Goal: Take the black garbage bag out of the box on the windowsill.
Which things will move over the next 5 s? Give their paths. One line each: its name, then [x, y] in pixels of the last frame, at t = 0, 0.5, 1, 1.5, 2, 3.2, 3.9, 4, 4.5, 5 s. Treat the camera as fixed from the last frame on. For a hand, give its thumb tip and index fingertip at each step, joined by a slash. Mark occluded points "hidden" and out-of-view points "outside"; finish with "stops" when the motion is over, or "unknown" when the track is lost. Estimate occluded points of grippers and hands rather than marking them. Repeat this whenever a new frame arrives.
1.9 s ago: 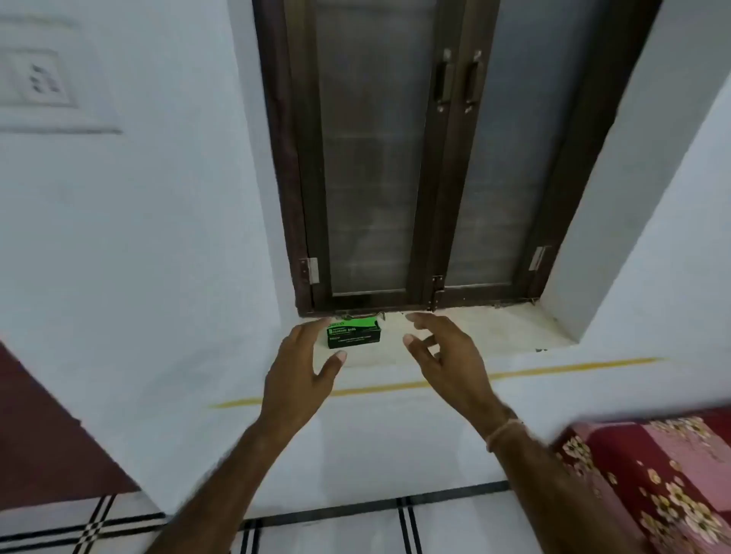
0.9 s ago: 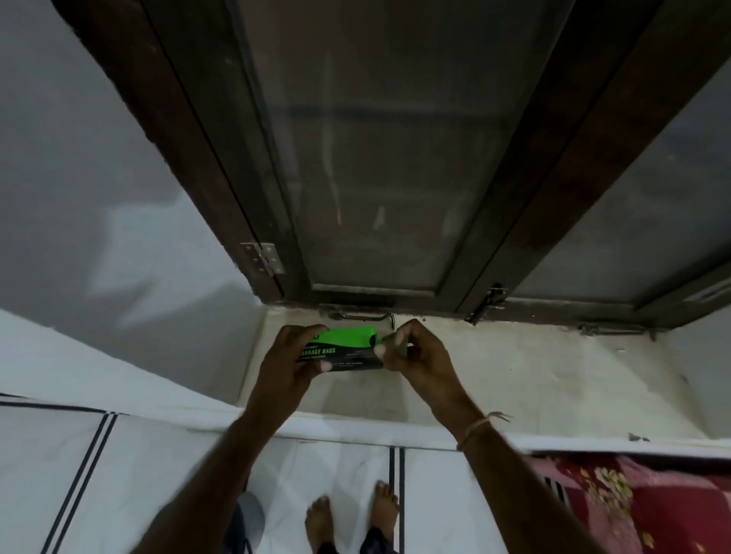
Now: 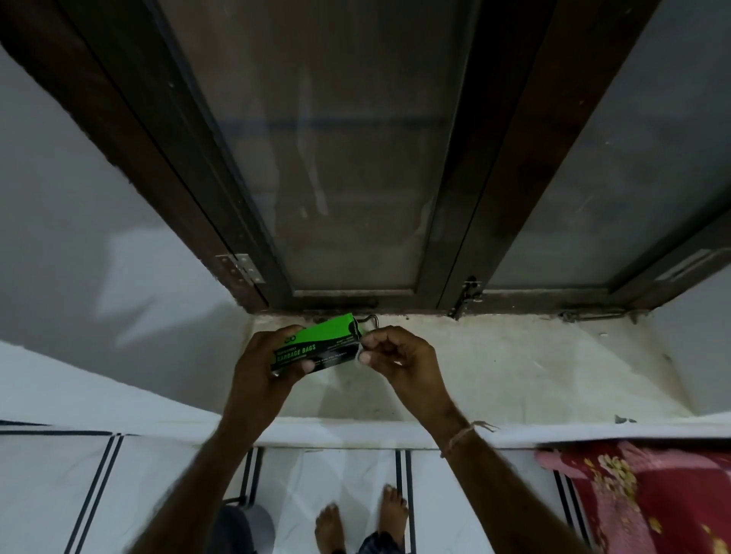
green and black garbage bag box: [318, 345] [328, 337] [317, 340] [308, 360] stops
roll of black garbage bags: hidden hidden [387, 348] [381, 358] [336, 404] [262, 479] [279, 484] [292, 486] [309, 473] [318, 463]
black garbage bag: hidden hidden hidden hidden hidden [297, 474] [319, 471] [329, 473] [352, 452] [356, 444]
left hand: [313, 364]/[300, 329] [317, 353]/[313, 313] [305, 356]/[304, 321] [356, 364]/[353, 351] [303, 386]/[327, 370] [245, 450]/[283, 440] [257, 438]/[304, 436] [271, 436]/[317, 438] [293, 424]/[337, 423] [307, 418]/[339, 408]
right hand: [361, 358]/[363, 342] [363, 357]/[370, 315] [382, 357]/[384, 334] [389, 376]/[393, 357] [362, 382]/[357, 395] [314, 435]/[303, 425] [336, 428]/[319, 423] [340, 419]/[316, 415] [361, 406]/[341, 411] [356, 406]/[348, 412]

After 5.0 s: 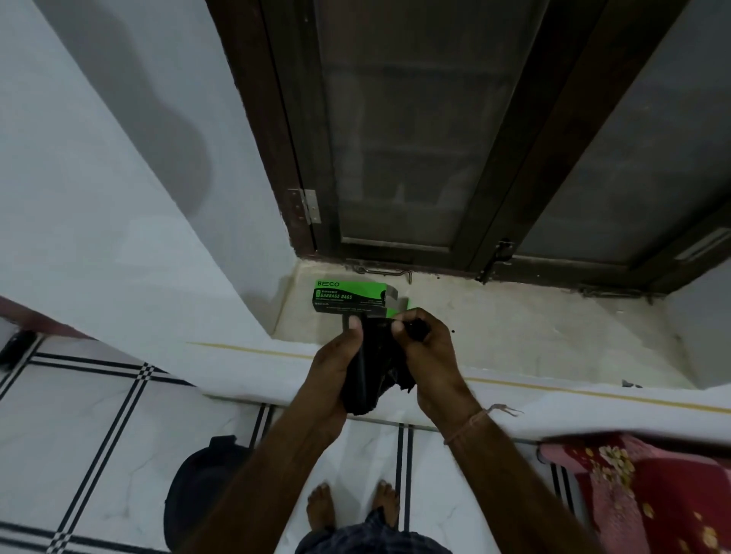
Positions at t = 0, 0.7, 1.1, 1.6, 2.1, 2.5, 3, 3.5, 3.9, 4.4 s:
roll of black garbage bags: [361, 366] [363, 364] [359, 364] [362, 363] [366, 365] [366, 366] [363, 371] [364, 383] [360, 379] [358, 379]
black garbage bag: [394, 354] [399, 355] [398, 361] [404, 361] [405, 362] [406, 364] [405, 368] [404, 377] [404, 382] [402, 386]
left hand: [358, 322]/[381, 327] [356, 320]/[383, 328] [356, 324]/[381, 329] [355, 322]/[384, 328] [353, 323]/[383, 326] [350, 324]/[384, 331] [352, 326]/[382, 331] [364, 348]/[384, 346] [352, 338]/[361, 346] [359, 339]/[369, 348]
right hand: [396, 325]/[389, 329] [402, 316]/[383, 321] [394, 327]/[390, 329] [393, 324]/[385, 332] [391, 318]/[379, 326] [395, 328]/[391, 333] [388, 326]/[382, 336] [385, 344]/[384, 345] [387, 343]/[384, 349] [372, 365]/[383, 374]

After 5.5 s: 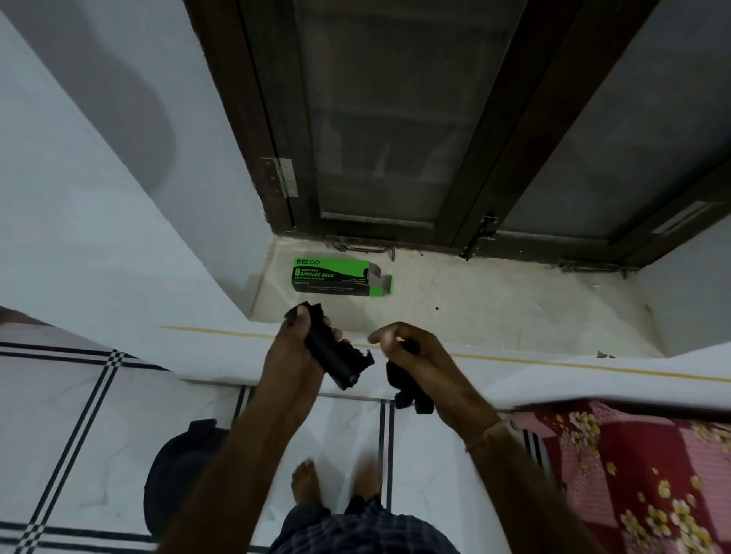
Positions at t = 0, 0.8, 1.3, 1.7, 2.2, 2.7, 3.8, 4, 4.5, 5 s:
green and black garbage bag box: [331, 276] [329, 274] [338, 280] [340, 274] [355, 274] [357, 276] [354, 291] [352, 294] [356, 304] [357, 305]
roll of black garbage bags: [328, 346] [387, 296] [402, 294] [408, 284] [416, 274] hidden hidden hidden hidden hidden
black garbage bag: [409, 378] [409, 347] [437, 335] [444, 321] [428, 318] [427, 316] [426, 322] stops
left hand: [305, 307]/[322, 311] [326, 279]/[310, 257] [317, 298]/[323, 263] [319, 290]/[323, 259] [333, 292]/[337, 256] [336, 297]/[337, 260] [328, 312]/[331, 275] [328, 312]/[333, 276] [330, 318]/[339, 283] [333, 320]/[340, 285]
right hand: [382, 334]/[373, 346] [409, 300]/[400, 294] [426, 292]/[415, 295] [431, 280]/[418, 284] [420, 278]/[421, 270] [410, 280]/[416, 260] [404, 291]/[401, 271] [404, 291]/[401, 279] [401, 300]/[400, 296] [404, 300]/[401, 298]

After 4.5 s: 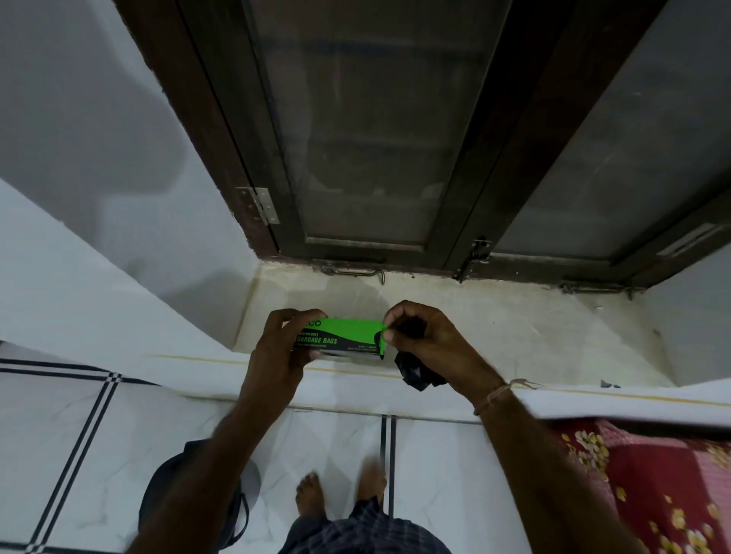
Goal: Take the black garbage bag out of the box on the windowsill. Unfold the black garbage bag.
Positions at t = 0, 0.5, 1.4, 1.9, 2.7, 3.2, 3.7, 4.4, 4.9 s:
green and black garbage bag box: [339, 337] [342, 337] [327, 308] stops
black garbage bag: [416, 360] [416, 362] [376, 345] [338, 404] outside outside outside outside outside
left hand: [313, 352]/[321, 316] [317, 353]/[323, 316] [307, 326]/[308, 286] [339, 376]/[343, 382] outside outside outside outside outside
right hand: [386, 333]/[386, 328] [391, 331]/[388, 329] [359, 309]/[365, 303] [357, 336]/[316, 348] outside outside outside outside outside

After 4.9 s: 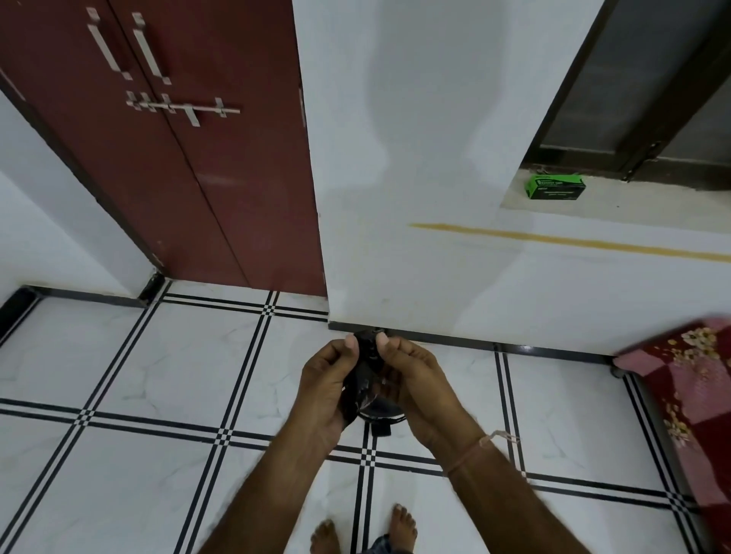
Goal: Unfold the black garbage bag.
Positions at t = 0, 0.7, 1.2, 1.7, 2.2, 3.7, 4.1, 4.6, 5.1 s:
black garbage bag: [365, 379] [396, 377] [433, 374] [439, 384] [440, 388] [412, 361] [398, 373] [386, 393] [376, 384]
left hand: [357, 337]/[372, 340] [359, 338]/[376, 350] [415, 344]/[426, 353] [445, 348]/[440, 352] [449, 360]/[438, 366] [326, 359]/[343, 356] [314, 347]/[340, 359] [313, 354]/[331, 371] [302, 351]/[325, 364]
right hand: [380, 339]/[367, 356] [434, 315]/[425, 331] [440, 279]/[453, 310] [441, 320]/[427, 351] [435, 339]/[423, 356] [484, 317]/[463, 322] [456, 322]/[438, 327] [436, 346]/[425, 362] [432, 346]/[417, 352]

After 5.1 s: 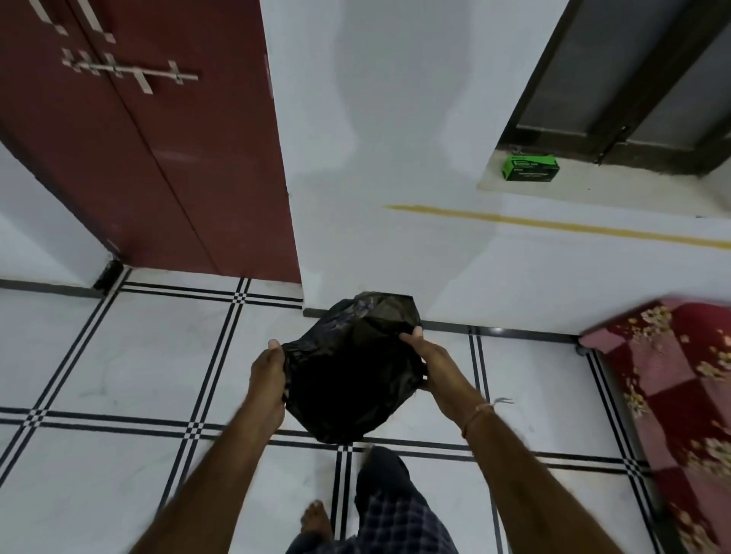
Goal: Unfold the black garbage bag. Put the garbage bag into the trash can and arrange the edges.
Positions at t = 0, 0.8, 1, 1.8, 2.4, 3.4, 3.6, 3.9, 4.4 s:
left hand: [272, 338]/[297, 352] [303, 349]/[316, 368] [319, 353]/[334, 364] [307, 358]/[315, 366] [317, 352]/[328, 351] [321, 343]/[322, 349] [316, 339]/[324, 345] [327, 345]/[332, 351] [325, 346]/[328, 350]
right hand: [409, 329]/[394, 336] [410, 321]/[396, 330] [413, 332]/[394, 337] [421, 354]/[406, 361] [406, 356]/[397, 368] [377, 348]/[384, 354] [380, 342]/[388, 350] [369, 352]/[366, 351] [382, 340]/[383, 348]

